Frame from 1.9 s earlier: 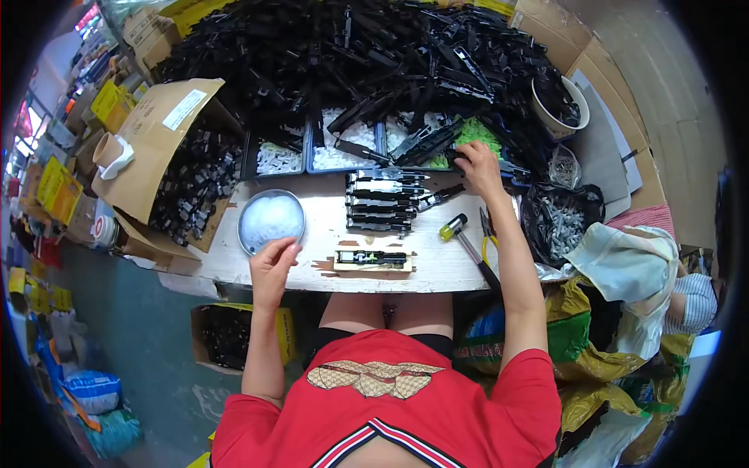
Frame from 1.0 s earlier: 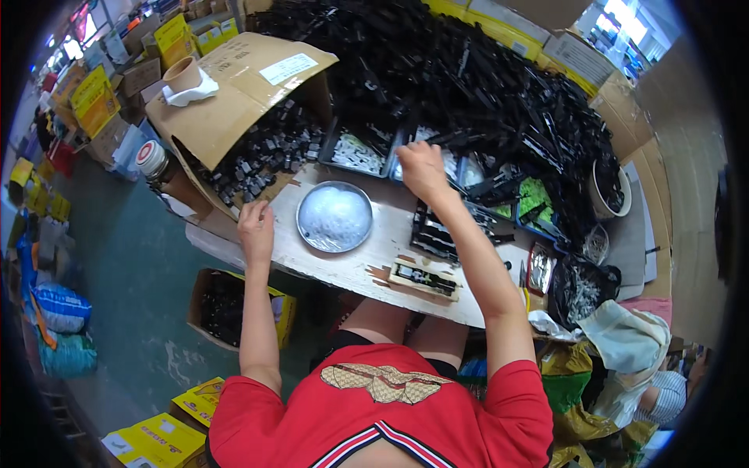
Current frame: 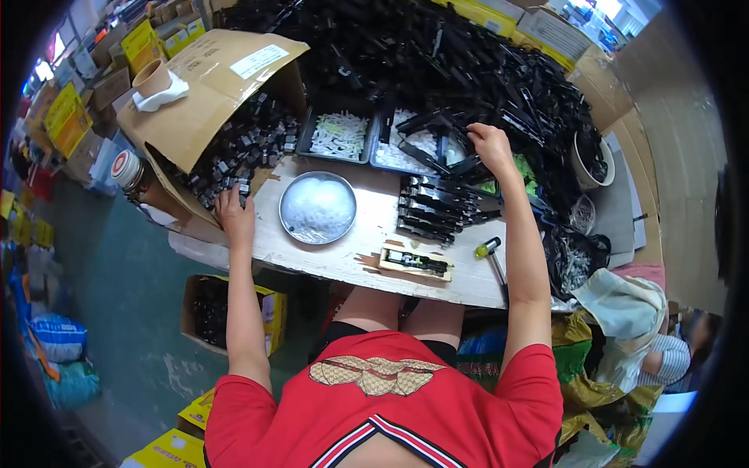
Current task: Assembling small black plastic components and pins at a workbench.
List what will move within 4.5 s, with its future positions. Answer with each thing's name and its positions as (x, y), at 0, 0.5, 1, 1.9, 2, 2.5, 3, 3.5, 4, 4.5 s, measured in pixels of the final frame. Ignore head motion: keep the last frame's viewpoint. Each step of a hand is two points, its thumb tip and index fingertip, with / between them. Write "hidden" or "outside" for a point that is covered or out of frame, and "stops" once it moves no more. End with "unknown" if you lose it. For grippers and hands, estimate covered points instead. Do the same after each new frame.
small black and silver clip: (242, 187) (243, 209) (258, 217) (365, 256) stops
long black plastic cover: hidden (443, 150) (457, 240) (490, 280) stops
small grey plastic strip: hidden hidden hidden hidden hidden hidden hidden (570, 239) (491, 241) (409, 245)
left hand: (247, 198)/(238, 186) (244, 210)/(239, 197) (267, 219)/(257, 204) (361, 223)/(356, 211) (348, 181)/(344, 173) (316, 134)/(317, 131) (316, 142)/(319, 133) (298, 226)/(298, 220) (311, 221)/(311, 213) (383, 234)/(386, 229)
right hand: (470, 134)/(467, 127) (452, 155)/(447, 146) (453, 233)/(451, 221) (512, 271)/(519, 260) (538, 269)/(543, 261) (584, 260)/(585, 256) (567, 260)/(566, 261) (569, 240)/(573, 232) (491, 249)/(493, 240) (418, 257)/(419, 245)

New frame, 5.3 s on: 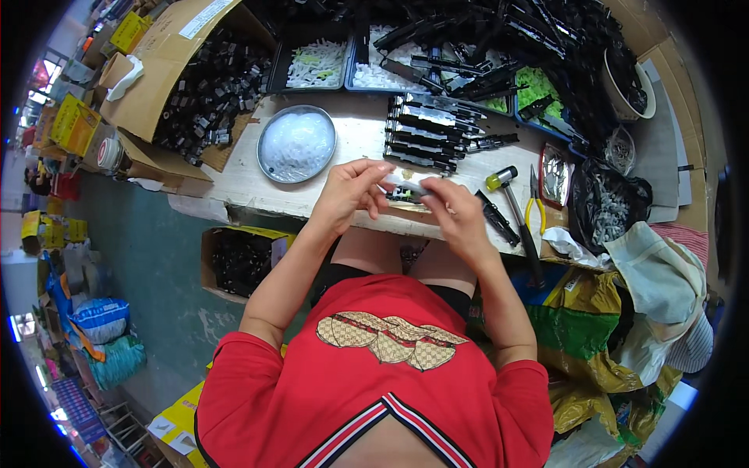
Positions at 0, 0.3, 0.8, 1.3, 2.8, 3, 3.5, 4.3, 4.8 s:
yellow-headed mallet: (520, 220) (520, 220) (520, 220) (520, 220) (520, 220) (520, 220) (520, 220) (512, 204) (479, 232)
long black plastic cover: (494, 142) (494, 142) (494, 142) (494, 142) (489, 166) (410, 184) (381, 188) (401, 194) (401, 194)
small grey plastic strip: (406, 183) (437, 198) (424, 195) (425, 196) (424, 197) hidden hidden hidden hidden
left hand: (388, 172)/(391, 169) (402, 200)/(401, 182) (406, 201)/(405, 182) (406, 201)/(406, 196) (403, 205)/(404, 182) (384, 205)/(386, 179) (382, 199)/(386, 170) (369, 200)/(408, 192) (374, 197)/(411, 192)
right hand: (427, 199)/(425, 184) (456, 201)/(452, 198) (442, 201)/(441, 196) (441, 200)/(448, 202) (486, 181)/(497, 151) (417, 197)/(419, 176) (397, 201)/(393, 180) (504, 197)/(505, 186) (456, 216)/(461, 208)

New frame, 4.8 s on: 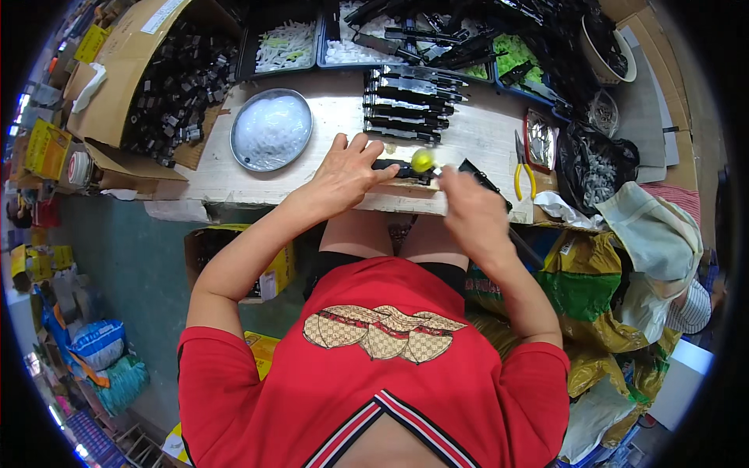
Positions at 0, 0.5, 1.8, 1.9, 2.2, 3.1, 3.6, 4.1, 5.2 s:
yellow-headed mallet: (470, 202) (470, 196) (429, 172) (437, 171) (482, 199) (521, 165) stops
black plastic body with green insert: (398, 173) (398, 173) (398, 173) (398, 173) (398, 173) (439, 78) hidden hidden hidden
long black plastic cover: (398, 167) (398, 167) (398, 167) (398, 167) (398, 167) (439, 76) hidden hidden hidden
long black plastic body: hidden hidden hidden hidden hidden hidden (422, 35) (398, 83) (401, 170)
left hand: (357, 177)/(395, 168) (364, 175)/(392, 164) (398, 210)/(408, 187) (395, 208)/(407, 186) (391, 204)/(402, 183) (407, 90)/(431, 79) (332, 88)/(330, 66) (243, 163)/(239, 154) (371, 167)/(363, 164)
right hand: (445, 187)/(449, 179) (441, 184)/(448, 179) (403, 159)/(399, 144) (410, 156)/(407, 143) (452, 174)/(450, 159) (489, 147)/(487, 134) (427, 47)/(420, 40) (417, 105)/(400, 87) (407, 173)/(404, 158)

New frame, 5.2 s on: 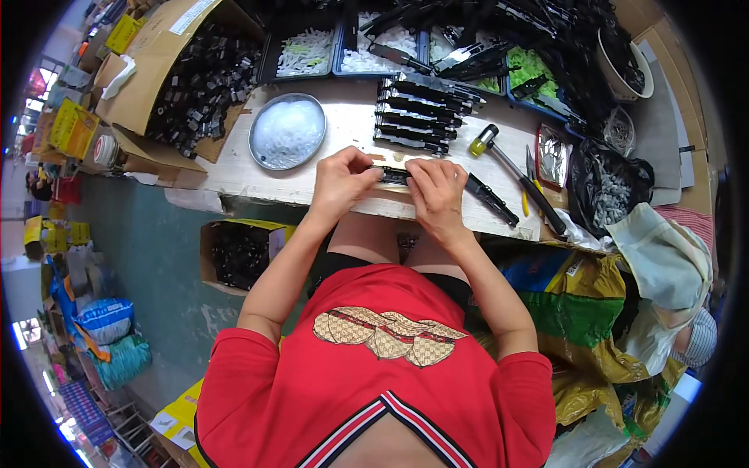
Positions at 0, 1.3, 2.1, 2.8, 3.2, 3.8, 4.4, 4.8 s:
small white plastic piece: hidden hidden (360, 42) (399, 176) (395, 175) (388, 161) (380, 169) hidden
thin metal pin: hidden hidden (564, 150) (406, 170) (399, 173) hidden hidden hidden
left hand: (378, 173)/(371, 170) (366, 67)/(360, 58) (357, 50)/(364, 44) (397, 181)/(405, 154) (397, 180)/(404, 155) (381, 170)/(385, 155) (378, 175)/(381, 162) (382, 179)/(376, 169)
right hand: (412, 181)/(409, 165) (561, 168)/(559, 166) (566, 158)/(565, 153) (412, 174)/(411, 164) (404, 174)/(404, 165) (405, 171)/(404, 165) (396, 176)/(393, 172) (422, 169)/(423, 162)

